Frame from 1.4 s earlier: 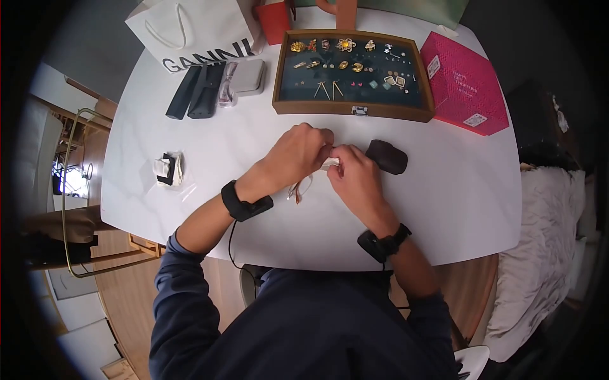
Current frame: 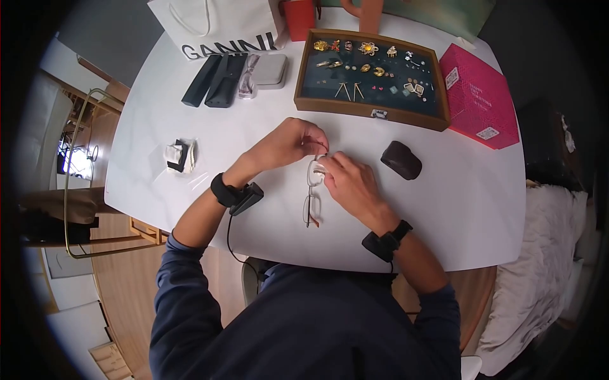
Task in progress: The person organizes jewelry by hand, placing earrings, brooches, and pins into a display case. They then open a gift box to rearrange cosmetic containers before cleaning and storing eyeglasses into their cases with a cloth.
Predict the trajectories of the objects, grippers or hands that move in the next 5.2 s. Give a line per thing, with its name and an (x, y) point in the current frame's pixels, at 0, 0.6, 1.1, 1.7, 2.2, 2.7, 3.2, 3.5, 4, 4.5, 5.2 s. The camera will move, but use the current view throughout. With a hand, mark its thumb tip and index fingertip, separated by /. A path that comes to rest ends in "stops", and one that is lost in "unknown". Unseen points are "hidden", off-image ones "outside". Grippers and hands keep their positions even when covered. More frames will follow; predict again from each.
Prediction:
folding eyeglasses with brown temples: (313, 191) (298, 185) (297, 190) (316, 173) (340, 196) (325, 161) (321, 164) (321, 175) hidden hidden (321, 176)
small white cleaning cloth: (320, 169) (309, 178) (363, 180) (357, 167) (343, 159) (325, 194) (434, 183) (440, 182) hidden hidden hidden
small dark brown glasses case: (402, 160) (402, 160) (402, 160) (402, 160) (402, 160) (402, 160) (402, 160) (402, 160) (368, 166) (356, 175) (354, 177)
left hand: (320, 149)/(325, 146) (314, 155)/(317, 150) (294, 159)/(306, 148) (317, 176)/(324, 167) (338, 184)/(348, 182) (318, 150)/(327, 149) (324, 162)/(329, 152) (323, 160)/(333, 154) (346, 188)/(371, 172) (310, 169)/(329, 151) (333, 190)/(338, 164)
right hand: (328, 174)/(326, 167) (317, 180)/(307, 174) (371, 182)/(364, 175) (362, 175)/(359, 164) (352, 162)/(353, 157) (341, 195)/(340, 189) (432, 172)/(428, 164) (436, 163)/(431, 160) (373, 184)/(379, 156) (364, 188)/(364, 161) (354, 191)/(357, 162)

